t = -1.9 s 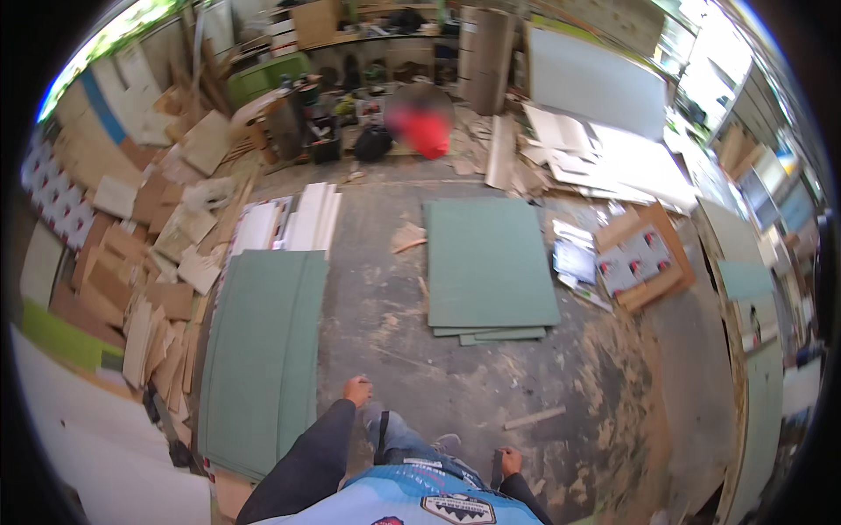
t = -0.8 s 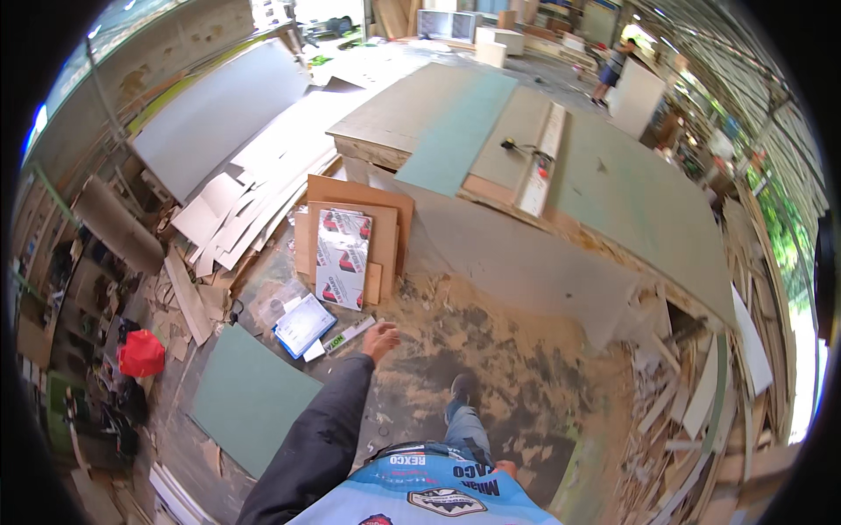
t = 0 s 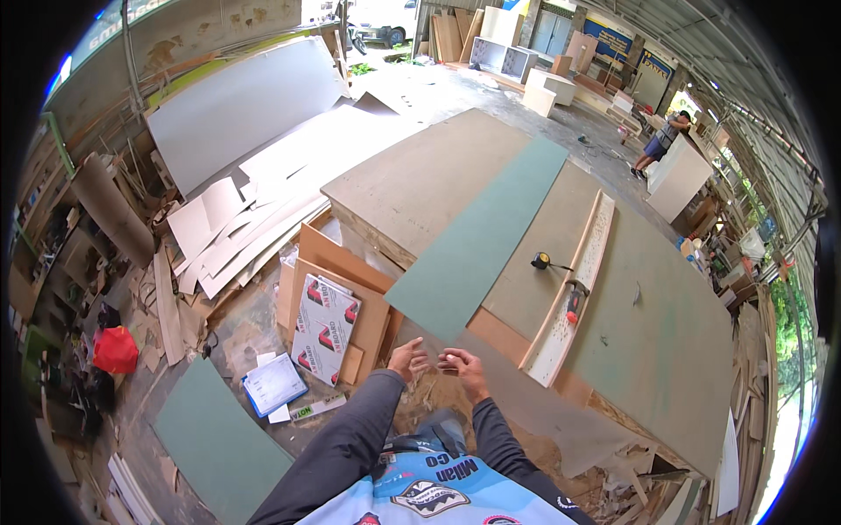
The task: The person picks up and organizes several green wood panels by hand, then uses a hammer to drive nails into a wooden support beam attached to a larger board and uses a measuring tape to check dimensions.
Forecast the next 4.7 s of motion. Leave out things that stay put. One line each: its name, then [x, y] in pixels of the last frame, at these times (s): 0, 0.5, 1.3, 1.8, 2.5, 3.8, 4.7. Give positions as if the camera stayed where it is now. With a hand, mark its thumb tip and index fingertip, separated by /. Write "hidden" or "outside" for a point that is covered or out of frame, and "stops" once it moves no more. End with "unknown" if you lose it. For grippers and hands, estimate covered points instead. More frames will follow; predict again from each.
long narrow green panel: [489, 234] [482, 228] [317, 412] outside outside hidden outside
left hand: [419, 339]/[421, 343] [416, 323]/[415, 324] outside outside outside unknown
right hand: [450, 358]/[445, 353] [508, 289]/[504, 290] [455, 261]/[431, 262] [277, 455]/[259, 449] outside unknown

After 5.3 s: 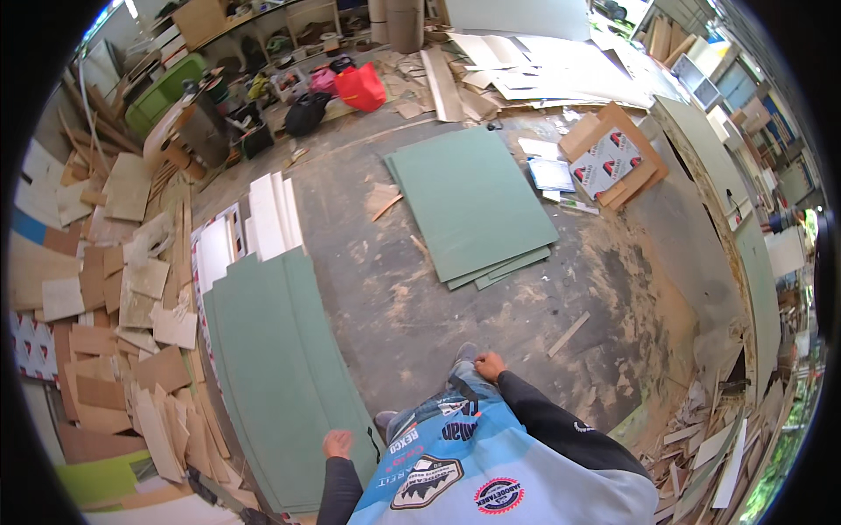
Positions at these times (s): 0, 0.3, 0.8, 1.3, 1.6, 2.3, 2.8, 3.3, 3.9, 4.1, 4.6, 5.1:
stack of wide green panels: [470, 203] [470, 203] [470, 203] [470, 203] [470, 203] [476, 206] [479, 192] [475, 147] [461, 93] stops
left hand: [332, 432]/[335, 429] [364, 380]/[366, 378] [401, 336]/[402, 338] [437, 290]/[436, 299] [461, 287]/[461, 303] [465, 278]/[462, 297] [445, 265]/[439, 277] [409, 164]/[413, 169] [395, 75]/[399, 78] [390, 60]/[399, 66] [350, 90]/[348, 100] [347, 102]/[362, 104]
right hand: [476, 362]/[476, 360] [526, 330]/[522, 330] [552, 317]/[547, 319] [557, 280]/[556, 287] [548, 262]/[550, 271] [544, 245]/[548, 250] [554, 225]/[555, 227] [554, 148]/[553, 151] [537, 70]/[533, 77] [535, 59]/[524, 70] [548, 82]/[540, 86] [565, 86]/[561, 89]

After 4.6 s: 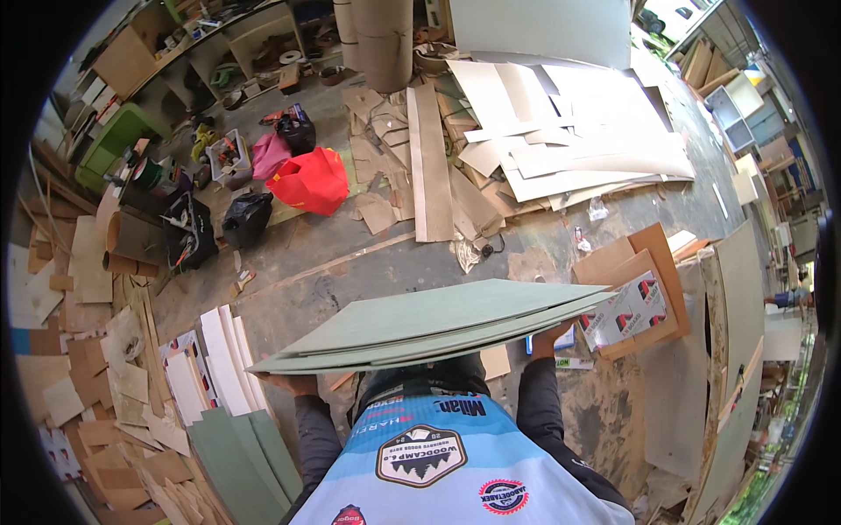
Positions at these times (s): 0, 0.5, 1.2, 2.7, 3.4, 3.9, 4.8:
stack of wide green panels: [434, 325] [430, 326] [419, 323] [416, 304] [425, 294] [425, 306] [433, 304]
left hand: [257, 369]/[262, 351] [262, 346]/[285, 329] [264, 348]/[291, 340] [388, 325]/[376, 318] [393, 328]/[384, 308] [399, 310]/[409, 289] [245, 262]/[247, 256]
right hand: [580, 306]/[568, 288] [604, 292]/[598, 282] [582, 290]/[569, 283] [453, 271]/[450, 259] [447, 246]/[455, 244] [407, 263]/[402, 254] [617, 197]/[622, 197]

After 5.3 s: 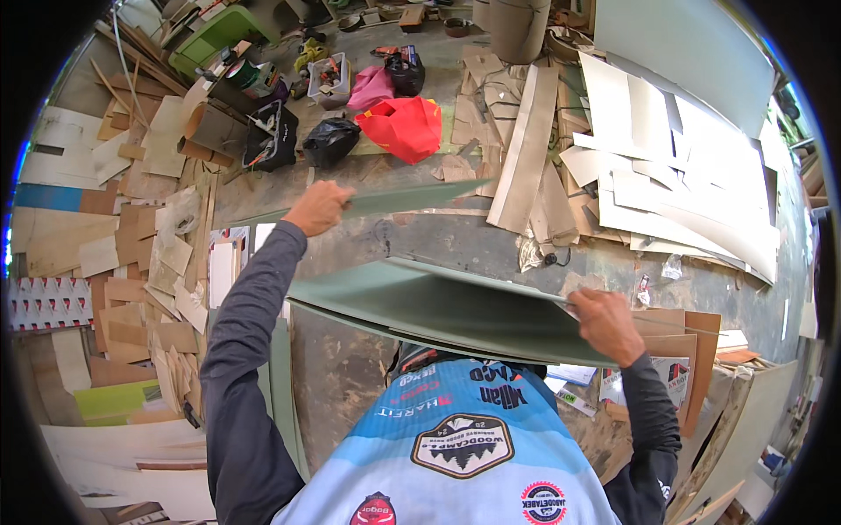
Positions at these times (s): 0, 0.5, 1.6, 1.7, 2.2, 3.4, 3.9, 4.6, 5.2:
stack of wide green panels: [444, 308] [450, 299] [483, 313] [470, 304] [444, 308] [461, 313] [466, 313] [437, 303] [435, 290]
left hand: [343, 207]/[346, 201] [421, 261]/[426, 256] [345, 312]/[356, 283] [331, 316]/[350, 285] [329, 309]/[338, 288] [301, 293]/[334, 276] [298, 287]/[331, 284] [409, 338]/[390, 304] [464, 335]/[467, 323]
right hand: [575, 311]/[577, 307] [484, 323]/[493, 317] [619, 341]/[604, 322] [615, 337]/[599, 320] [607, 333]/[588, 322] [630, 327]/[612, 314] [658, 341]/[649, 334] [510, 327]/[506, 298] [505, 265]/[504, 249]

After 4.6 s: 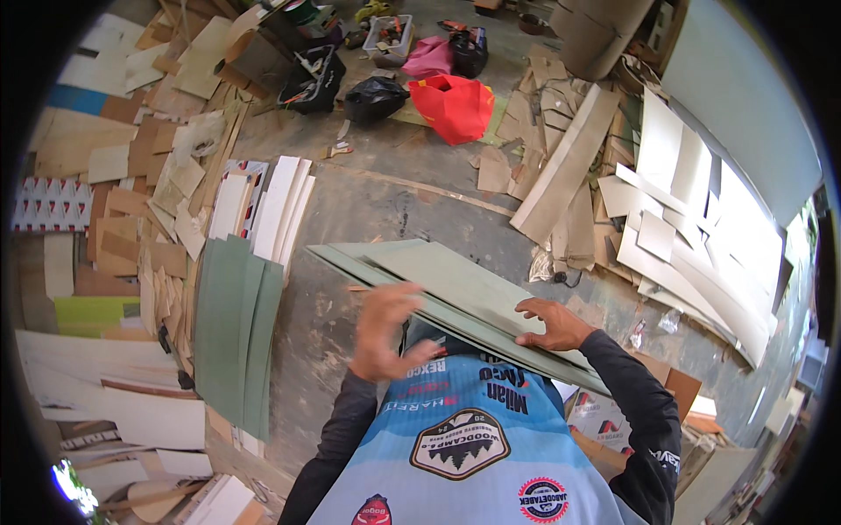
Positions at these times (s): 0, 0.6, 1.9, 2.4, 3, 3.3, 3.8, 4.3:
stack of wide green panels: [453, 299] [457, 287] [453, 241] [441, 237] [436, 233] [432, 248] [384, 296] [315, 406]
left hand: [427, 337]/[417, 297] [475, 341]/[481, 331] [570, 270]/[564, 272] [555, 239]/[551, 243] [548, 235]/[542, 233] [547, 262]/[540, 256] [512, 287]/[499, 274] [368, 396]/[354, 393]
right hand: [520, 344]/[521, 313] [530, 280]/[533, 264] [500, 264]/[507, 255] [464, 253]/[467, 244] [462, 252]/[462, 246] [478, 243]/[478, 238] [472, 251]/[470, 248] [361, 346]/[361, 342]

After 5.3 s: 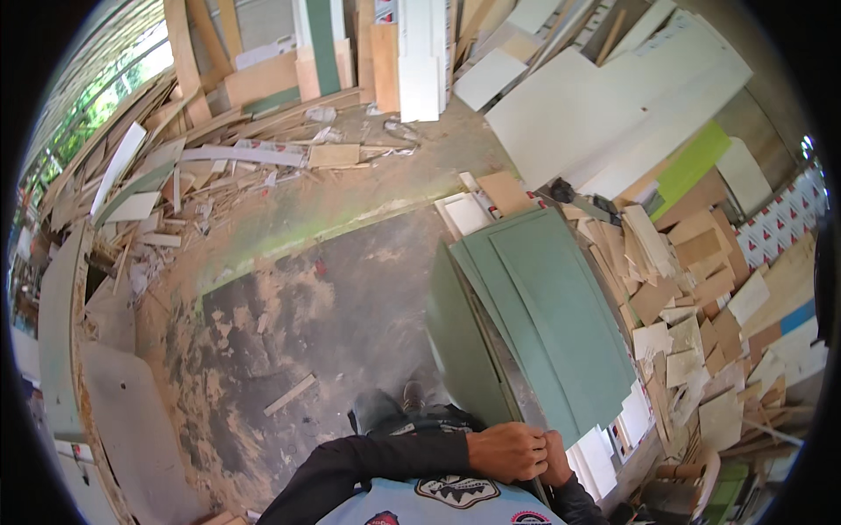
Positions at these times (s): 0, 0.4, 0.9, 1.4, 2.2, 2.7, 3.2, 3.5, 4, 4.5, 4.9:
stack of wide green panels: [470, 354] [443, 233] [436, 128] [457, 75] [499, 55] [517, 68] [525, 83] [531, 87] [553, 110] [560, 119] [560, 119]
left hand: [529, 469]/[525, 464] [494, 309]/[494, 300] [456, 156]/[458, 153] [469, 76]/[469, 75] [512, 55]/[512, 54] [540, 71]/[540, 69] [552, 86]/[551, 84] [558, 87]/[561, 84] [490, 91]/[489, 90] [449, 110]/[443, 110] [452, 127]/[449, 132]
right hand: [517, 457]/[523, 448] [495, 315]/[501, 316] [455, 173]/[460, 173] [467, 100]/[472, 99] [513, 67]/[515, 68] [541, 84]/[542, 86] [552, 98]/[553, 100] [563, 103]/[563, 106] [580, 107]/[589, 116] [548, 123]/[549, 127] [488, 113]/[488, 115]

